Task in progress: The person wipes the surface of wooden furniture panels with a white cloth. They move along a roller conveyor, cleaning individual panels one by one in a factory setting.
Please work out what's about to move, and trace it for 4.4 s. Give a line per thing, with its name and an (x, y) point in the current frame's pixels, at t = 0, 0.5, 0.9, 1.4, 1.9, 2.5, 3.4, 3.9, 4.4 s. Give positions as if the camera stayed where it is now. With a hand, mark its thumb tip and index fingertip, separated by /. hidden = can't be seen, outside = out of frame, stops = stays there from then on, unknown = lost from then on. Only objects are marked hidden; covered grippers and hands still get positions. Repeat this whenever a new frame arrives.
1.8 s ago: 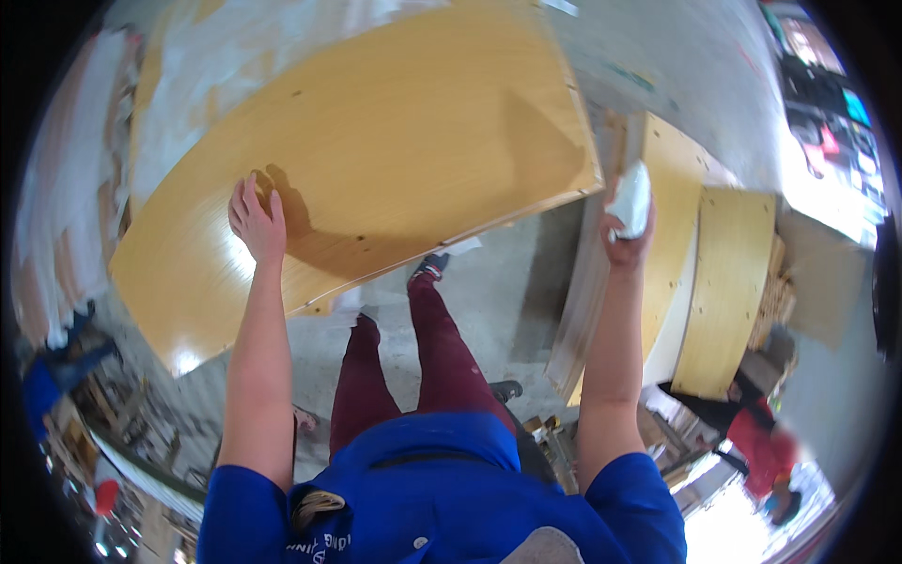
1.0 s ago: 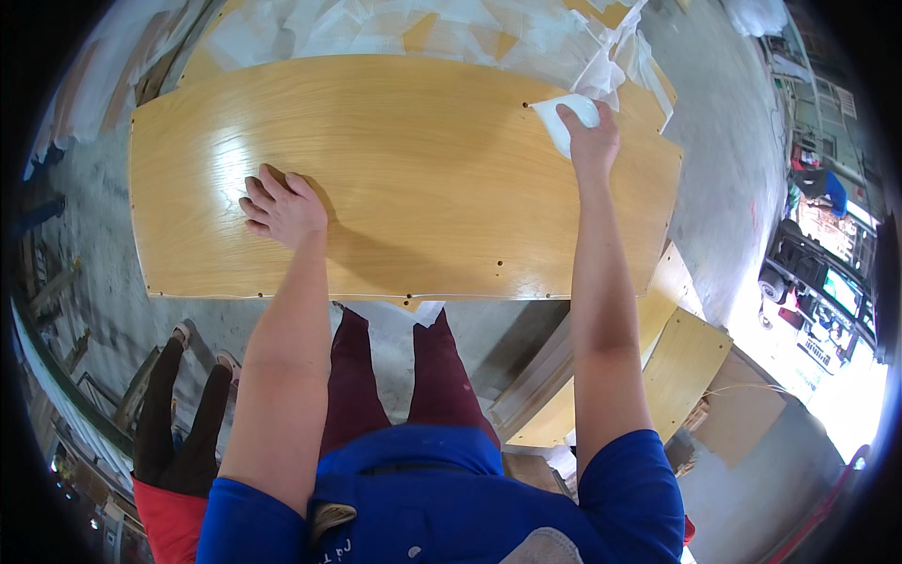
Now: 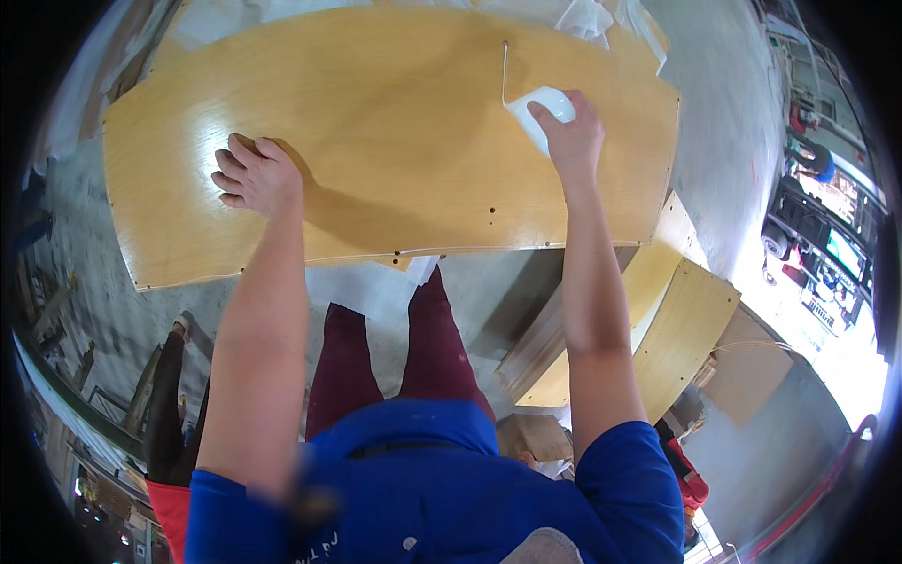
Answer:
white cone-shaped glue bag: (540, 114) (528, 211) (524, 219) (517, 245) (538, 364) (497, 473) (515, 513) (535, 511) (524, 521)
left hand: (259, 141)/(233, 136) (255, 139)/(232, 134) (255, 136)/(229, 131) (253, 136)/(228, 130) (282, 130)/(256, 126) (469, 361)/(464, 345) (557, 395)/(558, 384) (584, 420)/(582, 412) outside
right hand: (532, 107)/(553, 100) (522, 205)/(540, 195) (519, 214)/(536, 205) (515, 243)/(532, 228) (571, 358)/(558, 332) (514, 472)/(518, 466) (510, 519)/(529, 511) (522, 517)/(542, 512) (511, 527)/(529, 521)

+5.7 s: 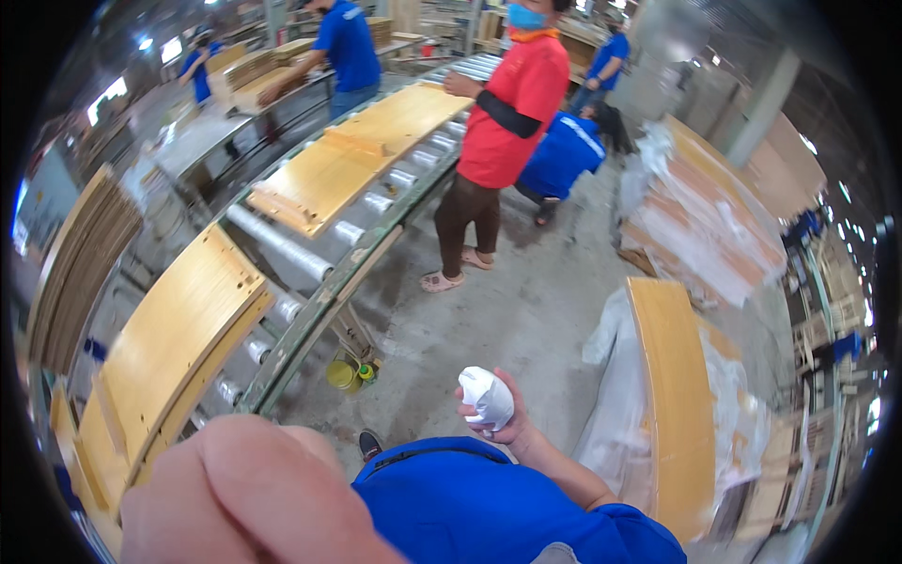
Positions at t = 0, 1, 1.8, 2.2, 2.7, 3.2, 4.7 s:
white cone-shaped glue bag: (485, 398) (440, 398) (310, 263) (250, 230) (228, 227) (233, 239) (232, 213)
left hand: outside/(465, 538) outside (195, 326)/(185, 317) (191, 337)/(181, 326) stops
right hand: (502, 369)/(468, 378) (457, 379)/(423, 370) (322, 239)/(303, 242) (249, 217)/(255, 220) (223, 226)/(234, 213) (228, 242)/(236, 235) (224, 208)/(232, 200)

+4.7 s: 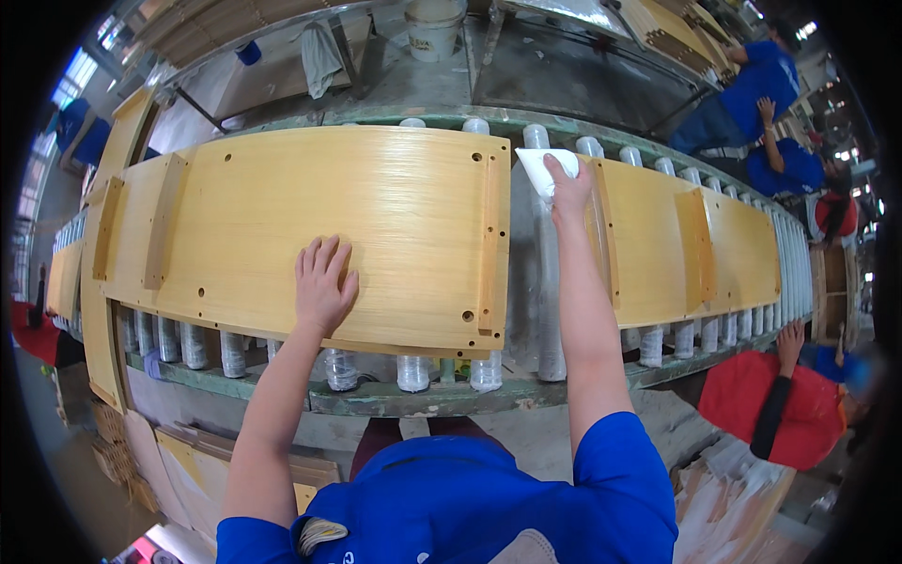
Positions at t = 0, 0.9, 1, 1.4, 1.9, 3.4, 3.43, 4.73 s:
white cone-shaped glue bag: (545, 168) (536, 154) (536, 162) (537, 211) (536, 239) (532, 330) (534, 331) (360, 378)
curved wooden panel assembly with battens: (296, 228) (296, 228) (296, 228) (296, 228) (296, 228) (296, 228) (296, 228) (251, 214)
left hand: (352, 274)/(347, 245) (357, 272)/(351, 243) (357, 271)/(350, 243) (357, 269)/(350, 242) (356, 268)/(349, 240) (354, 266)/(346, 239) (355, 266)/(347, 239) (168, 265)/(166, 264)
right hand: (546, 155)/(561, 149) (528, 146)/(550, 133) (528, 153)/(551, 141) (527, 205)/(552, 188) (528, 233)/(551, 216) (525, 325)/(547, 309) (534, 322)/(549, 307) (388, 364)/(347, 344)

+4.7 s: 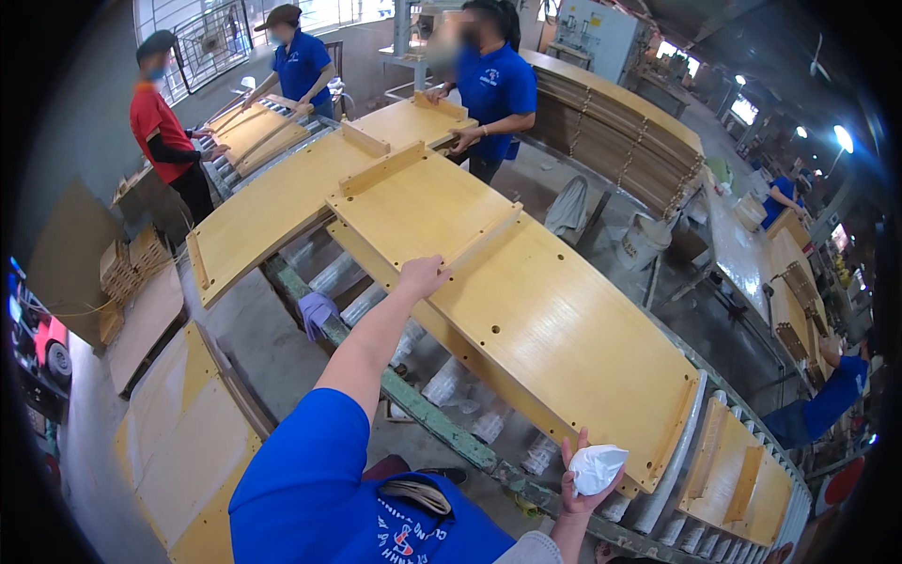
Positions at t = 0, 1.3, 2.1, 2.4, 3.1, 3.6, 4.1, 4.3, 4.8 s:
white cone-shaped glue bag: (596, 468) (505, 450) (541, 315) (535, 267) (513, 257) (473, 300) (476, 309) (536, 290) (539, 250)
left hand: (451, 272)/(438, 266) (369, 254)/(376, 265) (431, 242)/(435, 227) (449, 264)/(455, 245) stops
right hand: (625, 466)/(611, 442) (534, 455)/(524, 421) (560, 314)/(553, 309) (544, 259)/(552, 268) (504, 254)/(515, 253) (463, 301)/(475, 296) (475, 318)/(487, 300) (538, 285)/(551, 284) (537, 243)/(551, 245)

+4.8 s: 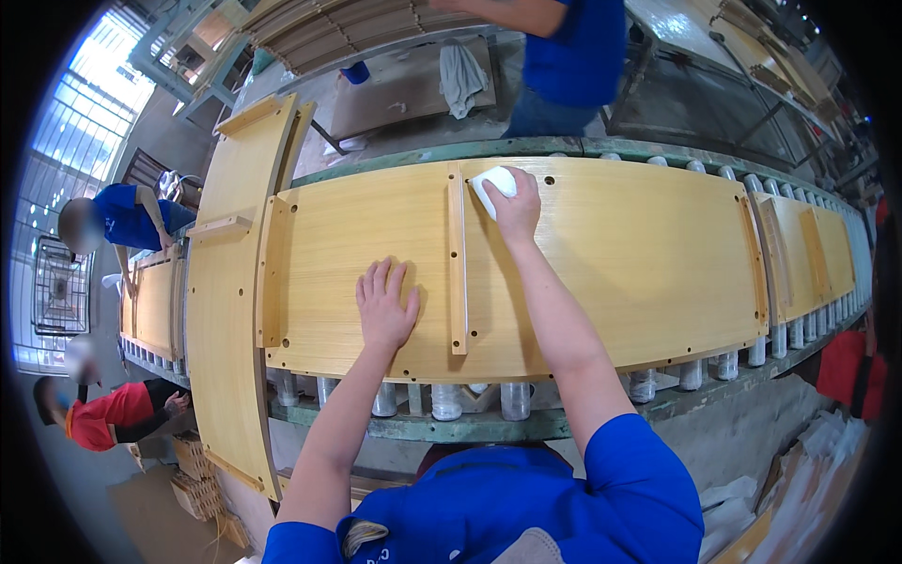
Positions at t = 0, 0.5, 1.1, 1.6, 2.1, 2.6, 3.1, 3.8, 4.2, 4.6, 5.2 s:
white cone-shaped glue bag: (493, 188) (489, 188) (502, 244) (507, 324) (509, 337) (519, 365) (395, 369) (256, 340) (256, 343) (258, 318) (275, 257)
right hand: (486, 183)/(503, 170) (484, 182)/(499, 171) (493, 239)/(509, 223) (500, 323)/(514, 304) (503, 338)/(516, 320) (522, 358)/(525, 335) (413, 333)/(374, 326) (254, 344)/(249, 326) (255, 350)/(253, 332) (255, 322)/(251, 305) (266, 264)/(263, 245)

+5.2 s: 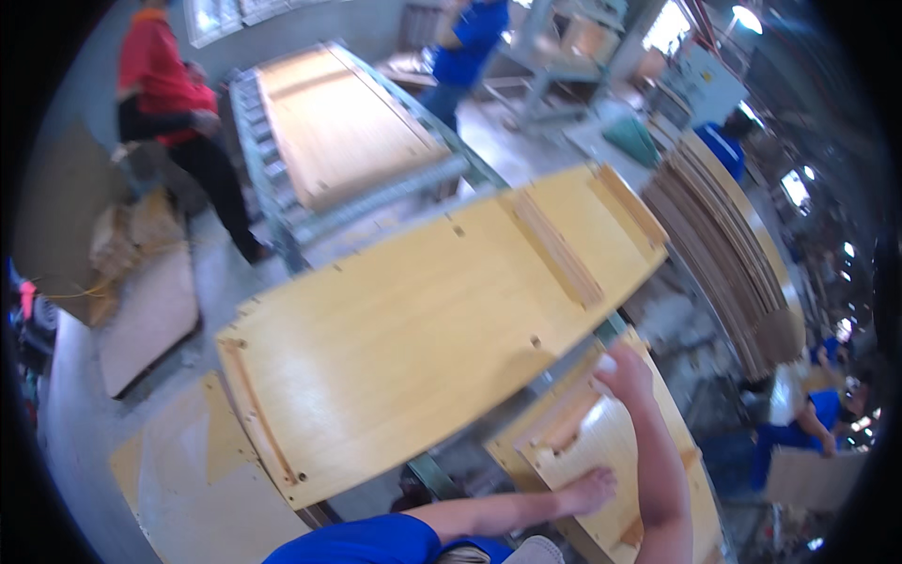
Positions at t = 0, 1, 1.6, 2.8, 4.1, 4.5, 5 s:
white cone-shaped glue bag: (606, 372) (653, 450) (653, 425) (601, 358) (636, 308) (639, 328) (578, 400)
left hand: (605, 491)/(610, 483) (589, 482)/(598, 472) (593, 485)/(603, 475) (601, 492)/(608, 484) stops
right hand: (590, 361)/(597, 341) (677, 442)/(662, 430) (682, 411)/(660, 400) (592, 352)/(602, 340) (632, 302)/(642, 295) (634, 319)/(644, 310) (570, 397)/(577, 382)

